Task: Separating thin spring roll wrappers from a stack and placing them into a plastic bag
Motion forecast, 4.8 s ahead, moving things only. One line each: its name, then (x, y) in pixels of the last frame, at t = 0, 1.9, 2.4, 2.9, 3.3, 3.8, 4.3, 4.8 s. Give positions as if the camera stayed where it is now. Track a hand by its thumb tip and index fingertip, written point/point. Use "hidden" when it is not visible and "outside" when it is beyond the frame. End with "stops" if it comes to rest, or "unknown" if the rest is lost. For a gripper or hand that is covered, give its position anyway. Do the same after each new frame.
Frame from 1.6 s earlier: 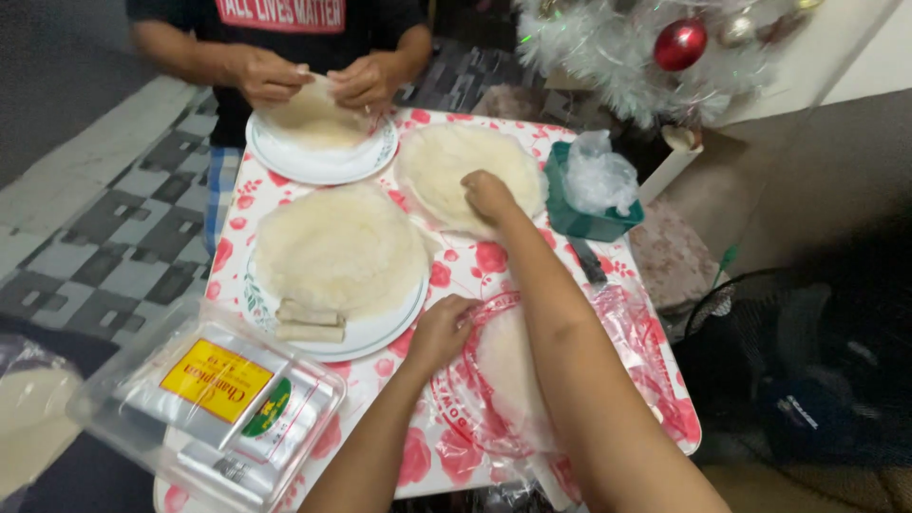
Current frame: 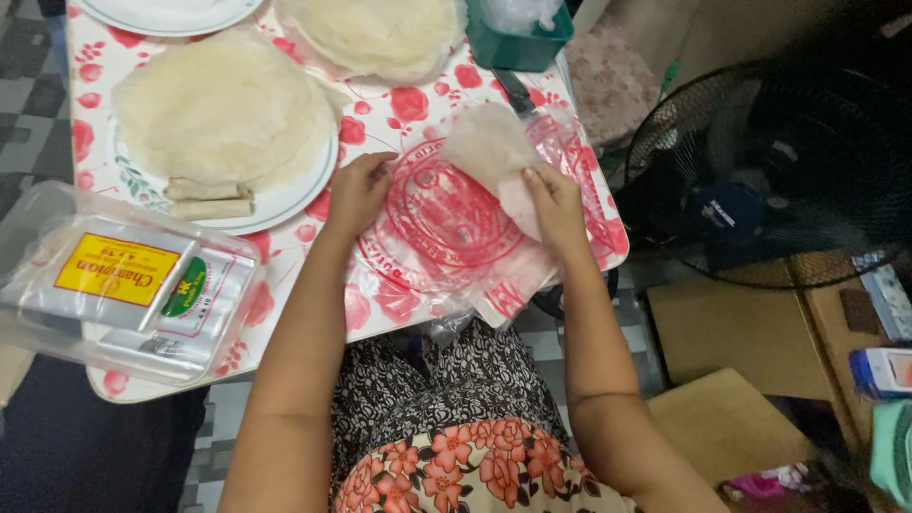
thin round spring roll wrapper: (494, 154) (468, 199) stops
right hand: (526, 172)/(518, 182) (469, 228)/(461, 202) (469, 225)/(461, 198) (467, 224)/(459, 198) (466, 230)/(459, 203) (470, 226)/(459, 200) (474, 228)/(465, 202) (476, 230)/(468, 204)

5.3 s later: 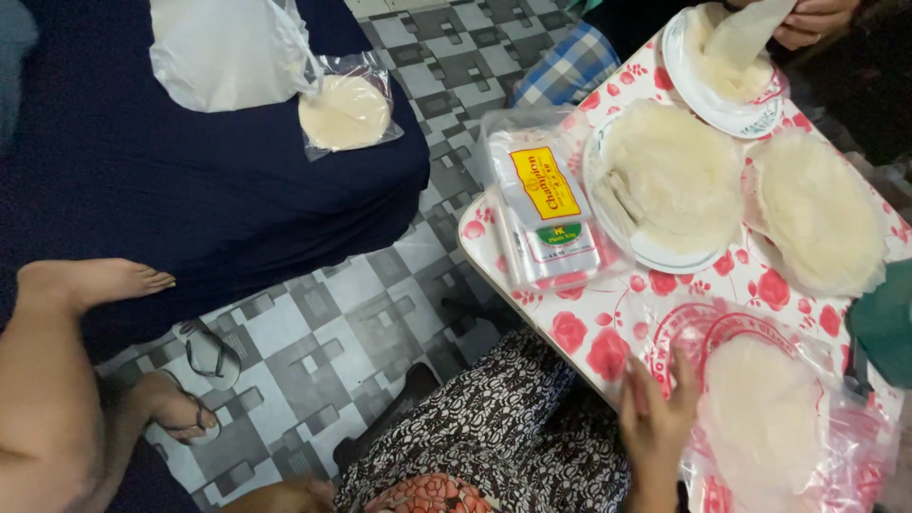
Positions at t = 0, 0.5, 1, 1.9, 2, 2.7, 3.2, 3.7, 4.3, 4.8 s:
left hand: (115, 276)/(157, 260) (130, 266)/(165, 272) (129, 283)/(176, 294) (141, 285)/(182, 291) (131, 290)/(178, 291) (134, 293)/(180, 290) (138, 285)/(179, 289) (119, 280)/(175, 292) (121, 279)/(172, 287) (149, 286)/(186, 288)
right hand: (622, 379)/(633, 356) (598, 352)/(594, 334) (602, 345)/(601, 326) stops

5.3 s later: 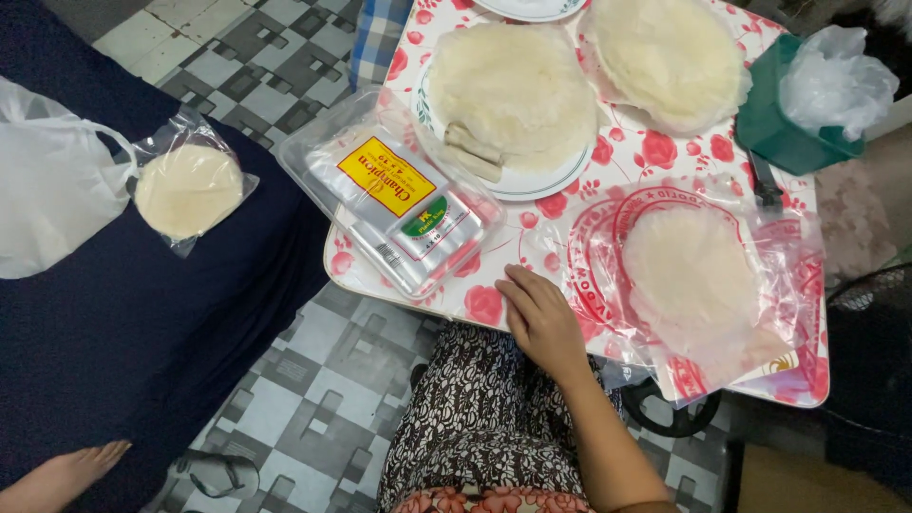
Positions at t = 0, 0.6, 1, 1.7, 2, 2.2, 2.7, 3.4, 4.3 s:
left hand: (82, 480)/(128, 452) (85, 486)/(126, 459) (89, 488)/(128, 462) (96, 488)/(131, 462) (98, 493)/(133, 460) (96, 491)/(131, 463) (92, 500)/(125, 464) (284, 300)/(286, 293) (232, 207)/(219, 233)
right hand: (511, 303)/(504, 283) (507, 303)/(499, 282) (507, 304)/(501, 284) (507, 307)/(500, 286) (507, 307)/(501, 287) (508, 310)/(501, 289) (505, 308)/(500, 288) (484, 343)/(486, 287) (525, 326)/(518, 298)

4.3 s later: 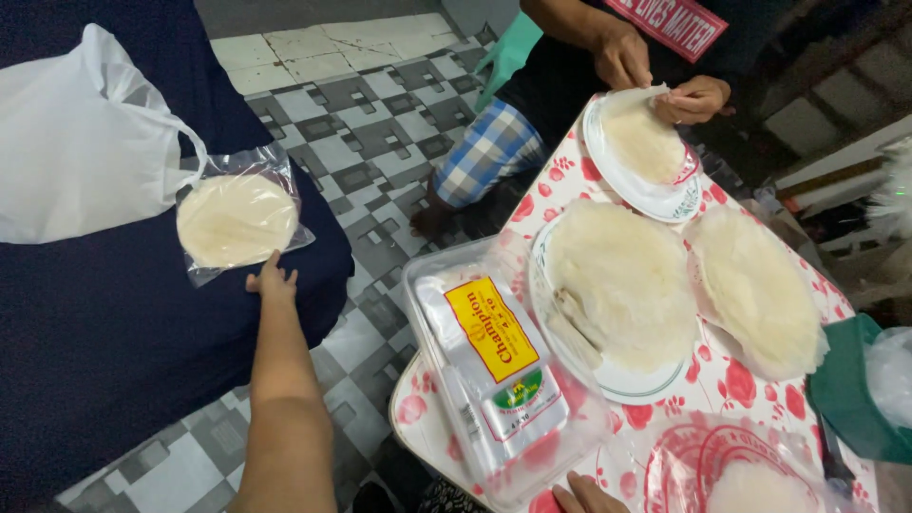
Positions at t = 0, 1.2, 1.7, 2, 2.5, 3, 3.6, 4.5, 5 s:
plastic pack of spring roll wrappers with red print: (238, 218) (294, 352) outside outside outside outside outside outside outside
thin round spring roll wrapper: (762, 492) (762, 492) (762, 492) (762, 492) (762, 492) (762, 492) (762, 492) (762, 492) outside
left hand: (275, 248)/(246, 266) (272, 367)/(274, 349) outside outside outside outside outside outside outside
right hand: outside/(558, 483) outside outside outside outside outside outside outside outside

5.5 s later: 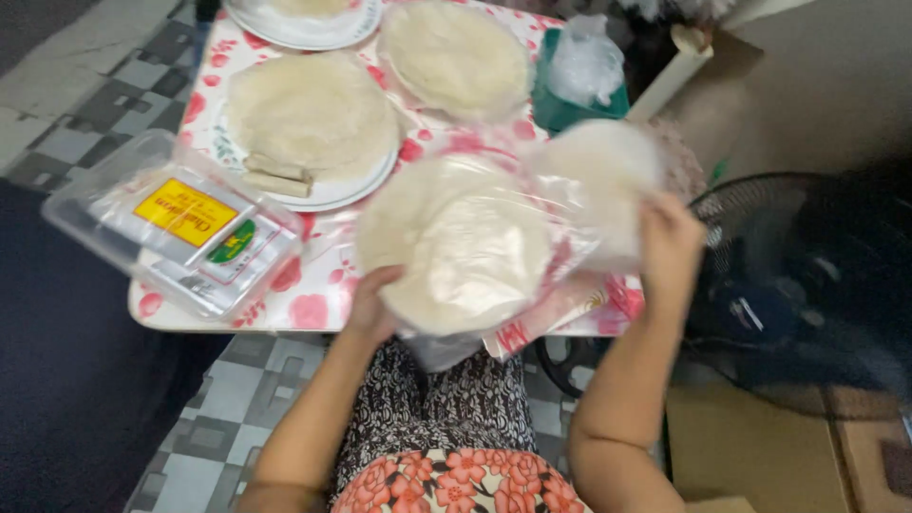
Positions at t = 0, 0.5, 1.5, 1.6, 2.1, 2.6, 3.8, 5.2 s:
plastic pack of spring roll wrappers with red print: (459, 245) (484, 247) stops
thin round spring roll wrapper: (598, 185) (563, 238) (491, 259) (489, 254) (567, 212) (494, 255) (490, 257) (481, 249)
left hand: (396, 265)/(415, 248) (386, 256)/(377, 225) (445, 295)/(427, 246) (452, 303)/(430, 251) (442, 302)/(411, 257) (436, 301)/(413, 260) (439, 311)/(415, 260) (454, 219)/(451, 218)
right hand: (636, 209)/(635, 194) (619, 199)/(619, 167) (466, 298)/(464, 282) (482, 283)/(479, 277) (609, 221)/(603, 210) (465, 309)/(461, 275) (468, 300)/(463, 293) (479, 294)/(475, 265)

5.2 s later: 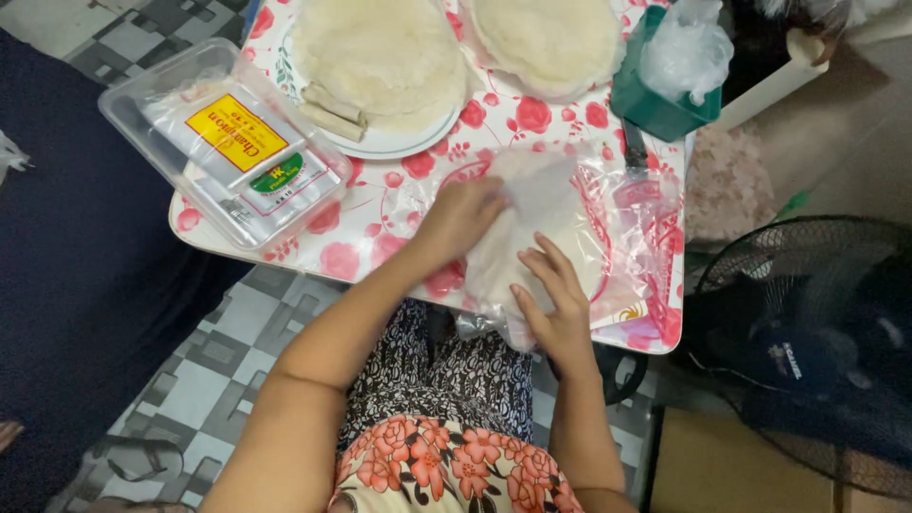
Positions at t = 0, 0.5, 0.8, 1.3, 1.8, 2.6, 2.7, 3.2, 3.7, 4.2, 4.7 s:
plastic pack of spring roll wrappers with red print: (549, 235) (549, 235) (549, 235) (549, 235) (546, 239) (562, 218) (562, 213) (538, 191) (520, 226) (529, 234) (513, 226)
thin round spring roll wrapper: (523, 235) (421, 46) (492, 36) (392, 52) stops
left hand: (505, 199)/(500, 196) (383, 32)/(394, 4) (474, 0)/outside outside (462, 260)/(507, 227) (501, 200)/(518, 202) (486, 157)/(499, 170) (449, 170)/(457, 160) (589, 272)/(575, 241) (581, 256)/(577, 262) (579, 246)/(569, 252)
right hand: (516, 284)/(519, 254) (557, 286)/(562, 263) (557, 288)/(558, 267) (554, 291)/(552, 270) (545, 293)/(539, 283) (677, 233)/(677, 219) (690, 241)/(675, 214) (632, 246)/(632, 242) (579, 269)/(591, 264) (595, 271)/(607, 258) (585, 259)/(589, 245)

